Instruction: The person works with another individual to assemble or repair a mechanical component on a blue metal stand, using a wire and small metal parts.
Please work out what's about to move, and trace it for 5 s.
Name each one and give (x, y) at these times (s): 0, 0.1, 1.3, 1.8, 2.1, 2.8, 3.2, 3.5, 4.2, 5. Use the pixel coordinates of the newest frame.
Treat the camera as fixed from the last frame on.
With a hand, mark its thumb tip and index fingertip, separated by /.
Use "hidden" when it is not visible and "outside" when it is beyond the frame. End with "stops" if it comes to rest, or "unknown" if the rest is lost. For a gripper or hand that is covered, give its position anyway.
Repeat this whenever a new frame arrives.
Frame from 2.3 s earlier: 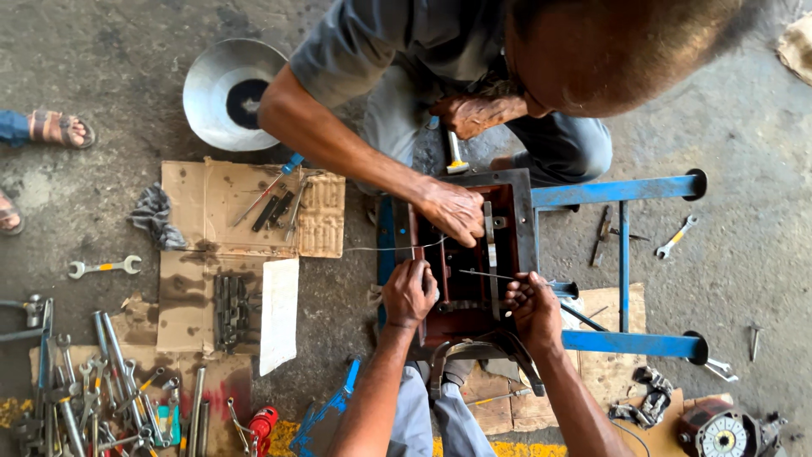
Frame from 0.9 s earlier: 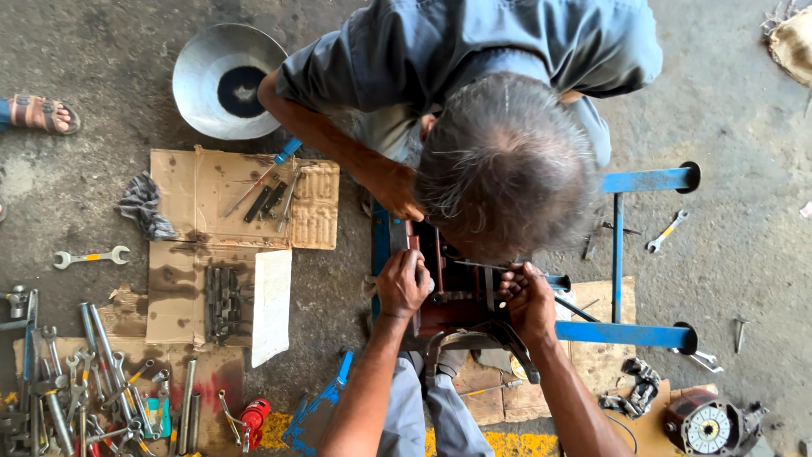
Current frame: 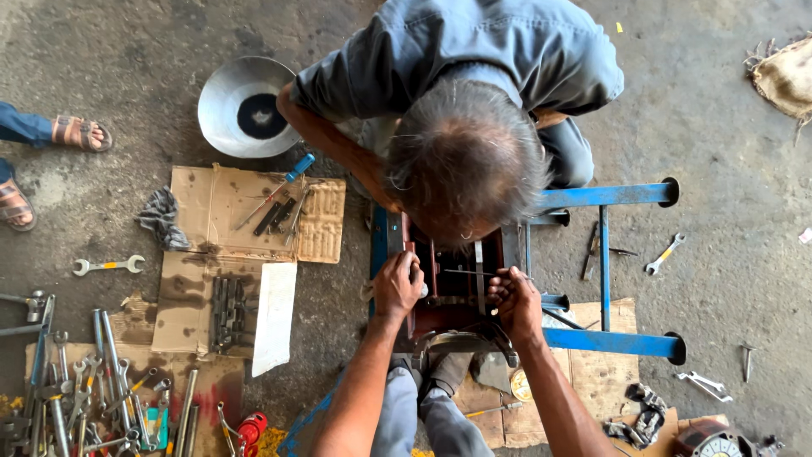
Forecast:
metal shift fork with rail: (477, 329) (477, 329) (473, 323) (468, 332) (474, 336) (604, 366) (639, 336) (613, 344) (638, 379) (620, 373)
thin metal rod: (477, 273) (478, 275) hidden (473, 378) (478, 387) hidden hidden hidden hidden hidden
left hand: (414, 264)/(413, 265) (416, 266)/(415, 265) (446, 317)/(428, 316) (431, 333)/(425, 318) (437, 339)/(429, 320) (517, 401)/(497, 398) (508, 423)/(491, 419) (515, 423)/(498, 419) (572, 382)/(570, 357) (574, 378)/(584, 345)
right hand: (516, 272)/(504, 273) (517, 272)/(505, 274) (495, 315)/(482, 328) (470, 312)/(461, 320) (478, 322)/(469, 327) (598, 391)/(594, 379) (618, 350)/(648, 326) (586, 366)/(620, 333) (567, 398)/(588, 367) (571, 394)/(592, 370)

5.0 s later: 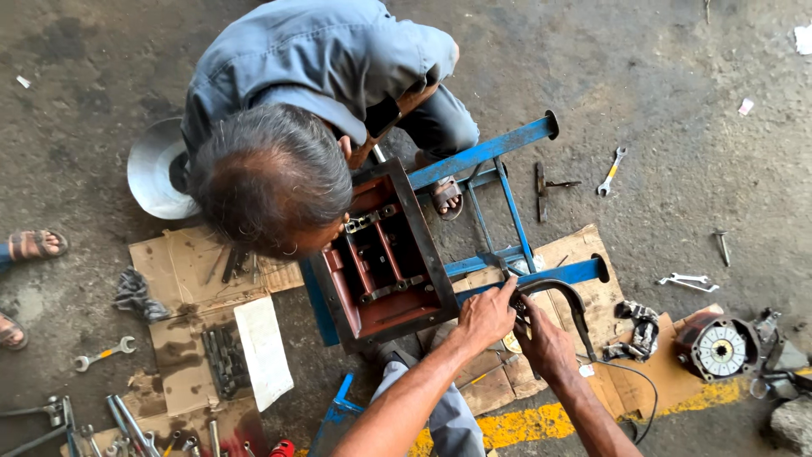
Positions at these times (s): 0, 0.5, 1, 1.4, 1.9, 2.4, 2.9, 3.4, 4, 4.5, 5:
metal shift fork with rail: (530, 287) (535, 279) (515, 281) (494, 294) stops
thin metal rod: hidden hidden (482, 271) (415, 265) (411, 264) (398, 228) (389, 249) (394, 253) (398, 245) stops
dirty white rag: hidden hidden (432, 314) (389, 291) (390, 294) (391, 295) (383, 272) stops
left hand: (508, 309)/(510, 276) (503, 306)/(499, 280) (414, 274)/(422, 264) (364, 226)/(352, 208) (362, 226)/(358, 212) (365, 233)/(364, 224) (373, 224)/(377, 223) (377, 225)/(376, 226) (381, 230)/(375, 221) (378, 223)/(374, 217) (374, 225)/(371, 216)
right hand: (514, 326)/(524, 296) (518, 300)/(539, 284) (474, 283)/(471, 283) (402, 270)/(398, 276) (396, 270)/(392, 275) (394, 233)/(396, 230) (393, 260)/(392, 248) (394, 259)/(393, 247) (402, 254)/(400, 244) stops

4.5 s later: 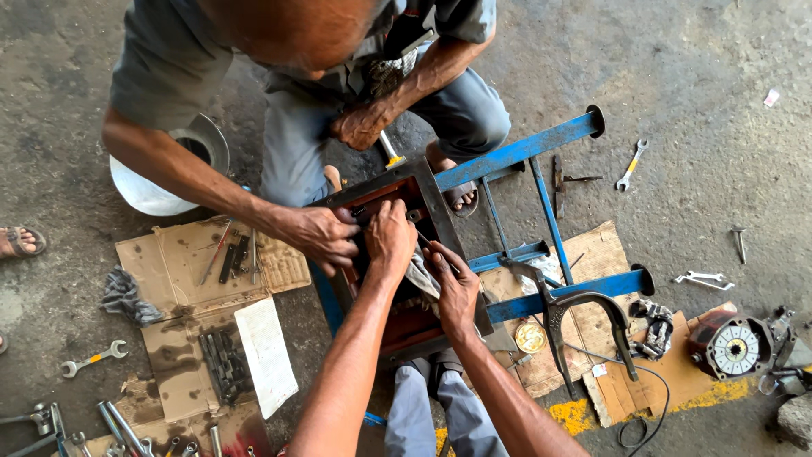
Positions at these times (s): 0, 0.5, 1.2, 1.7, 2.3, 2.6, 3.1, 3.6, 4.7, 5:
thin metal rod: (430, 245) (429, 247) (427, 245) (439, 266) (426, 276) (421, 242) (399, 220) (405, 209) (410, 212) (408, 225)
dirty white rag: (421, 278) (420, 276) (419, 281) (416, 328) (401, 331) stops
left hand: (406, 220)/(401, 214) (402, 223)/(398, 212) (397, 223)/(394, 215) (405, 327)/(397, 327) (364, 336)/(361, 332) (355, 320)/(359, 317) (383, 284)/(385, 279) (410, 231)/(403, 220) (390, 233)/(388, 221) (389, 243)/(394, 233)
right hand: (438, 257)/(433, 244) (439, 258)/(434, 246) (441, 259)/(436, 246) (463, 277)/(456, 267) (443, 286)/(438, 276) (409, 243)/(410, 234) (393, 221)/(402, 219) (396, 211)/(404, 210) (409, 216)/(414, 214) (414, 229)/(409, 223)

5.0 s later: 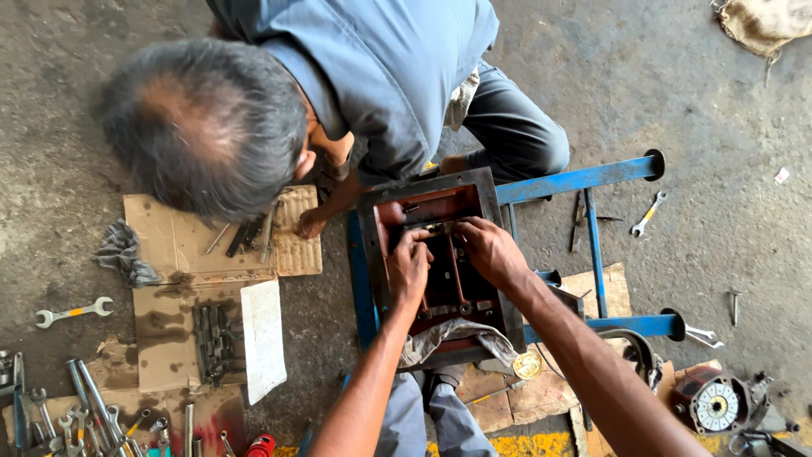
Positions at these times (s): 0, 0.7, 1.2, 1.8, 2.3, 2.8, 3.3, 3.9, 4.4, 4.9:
thin metal rod: (454, 230) (473, 226) (503, 232) (525, 228) (458, 210) (417, 214) (407, 219) (387, 220) hidden hidden
left hand: (421, 242)/(427, 234) (451, 265)/(457, 253) (460, 255)/(460, 248) (453, 253)/(452, 256) (454, 257)/(450, 255) (392, 242)/(384, 248) (373, 244)/(375, 239) (376, 251)/(383, 251) (376, 247)/(383, 248) (375, 239)/(384, 243)
right hand: (460, 235)/(455, 228) (475, 230)/(474, 225) (500, 232)/(494, 226) (521, 228)/(515, 220) (449, 213)/(449, 206) (417, 219)/(418, 213) (408, 222)/(411, 220) (390, 221)/(394, 219) (411, 230)/(399, 222) (397, 230)/(392, 234)

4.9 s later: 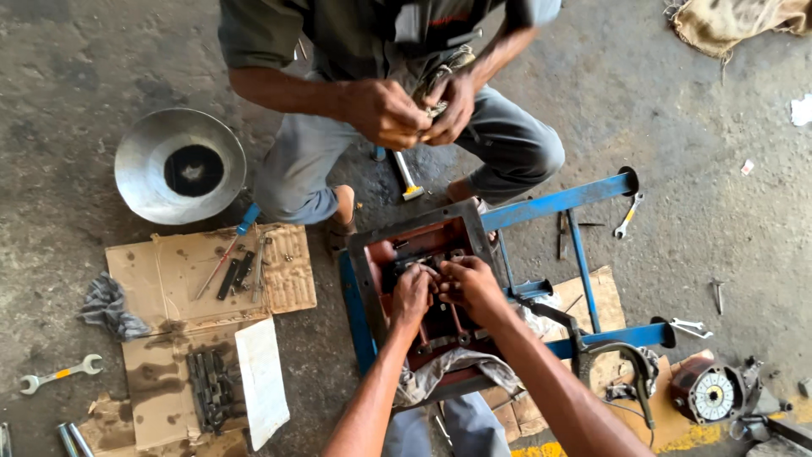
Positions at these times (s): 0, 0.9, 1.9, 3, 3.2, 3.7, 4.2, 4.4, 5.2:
thin metal rod: hidden (443, 269) (466, 230) (459, 229) (461, 237) (459, 222) (453, 255) (455, 255) hidden
left hand: (427, 274)/(436, 278) (427, 260)/(434, 259) (421, 263)/(431, 261) (420, 267)/(431, 266) (421, 265)/(431, 263) (420, 266)/(429, 265) (418, 268)/(428, 265) (419, 265)/(429, 264) (430, 264)/(443, 263)
right hand: (452, 266)/(447, 270) (450, 273)/(447, 273) (466, 232)/(468, 234) (456, 233)/(462, 236) (457, 240)/(458, 239) (453, 224)/(456, 229) (457, 257)/(455, 250) (459, 258)/(457, 252) (466, 270)/(447, 252)

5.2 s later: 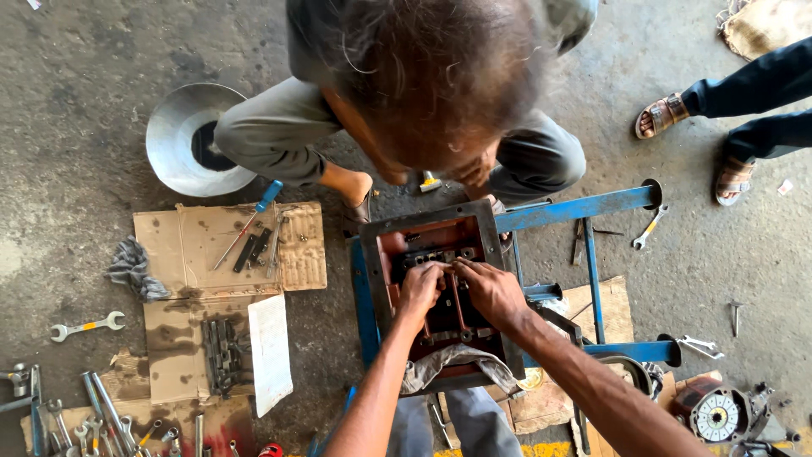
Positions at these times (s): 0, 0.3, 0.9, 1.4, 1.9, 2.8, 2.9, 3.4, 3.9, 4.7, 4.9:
thin metal rod: hidden hidden (466, 262) (469, 244) (460, 244) (467, 215) (474, 215) (481, 209) (471, 223) (497, 224) (505, 222)
left hand: (438, 270)/(451, 270) (440, 269)/(454, 271) (436, 273)/(452, 272) (435, 280)/(447, 273) (444, 257)/(444, 247) (446, 254)/(445, 237) (446, 256)/(445, 240) (446, 250)/(446, 240) (457, 248)/(458, 239) (446, 239)/(452, 241) (443, 236)/(451, 239)
right hand: (474, 280)/(456, 260) (473, 293)/(449, 271) (463, 264)/(460, 250) (470, 248)/(463, 243) (467, 246)/(463, 242) (470, 218)/(471, 222) (470, 215)/(472, 221) (479, 212)/(477, 218) (470, 229)/(469, 227) (493, 225)/(484, 227) (504, 221)/(493, 222)

